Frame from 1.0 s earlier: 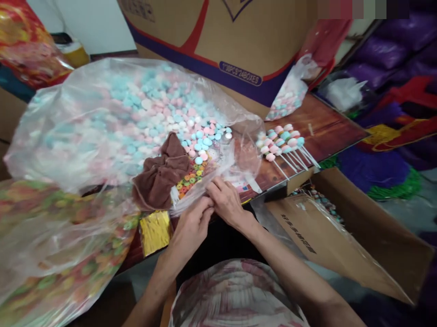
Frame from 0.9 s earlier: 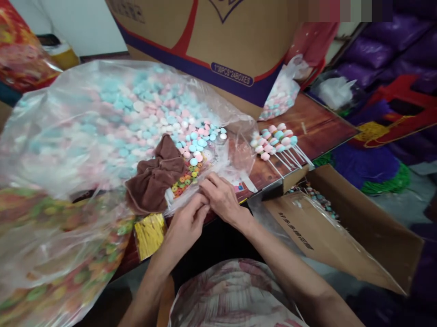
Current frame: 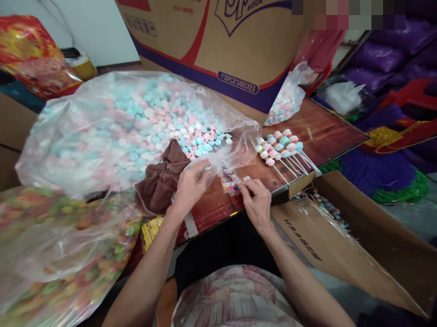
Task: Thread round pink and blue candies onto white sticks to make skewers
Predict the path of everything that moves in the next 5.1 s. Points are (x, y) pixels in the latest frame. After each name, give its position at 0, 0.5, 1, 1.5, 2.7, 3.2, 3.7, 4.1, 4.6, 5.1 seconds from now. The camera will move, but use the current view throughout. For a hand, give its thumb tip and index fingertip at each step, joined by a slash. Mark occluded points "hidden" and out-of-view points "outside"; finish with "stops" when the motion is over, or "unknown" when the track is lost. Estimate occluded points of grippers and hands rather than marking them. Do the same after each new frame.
clear printed candy wrapper: (230, 181) (227, 191) (194, 191) (188, 203) (222, 174) (205, 171) (204, 170) (204, 175) (205, 177) (197, 176)
pastel candy skewer: (265, 155) (265, 155) (265, 155) (265, 155) (265, 155) (265, 156) (246, 175) (241, 188) (231, 188) (224, 189)
left hand: (211, 171)/(214, 167) (231, 190)/(232, 194) (198, 183)/(195, 186) (158, 195)/(179, 198) (206, 166)/(204, 165) (193, 167)/(195, 166) (188, 166)/(191, 168) (191, 163)/(191, 167) (190, 168)/(191, 174) (195, 166)/(202, 167)
right hand: (241, 184)/(238, 187) (234, 205)/(224, 206) (210, 198)/(210, 197) (204, 198)/(207, 206) (259, 161)/(257, 175) (287, 156)/(280, 158) (272, 189)/(266, 188) (270, 194)/(263, 195) (255, 197)/(248, 199) (248, 197)/(241, 198)

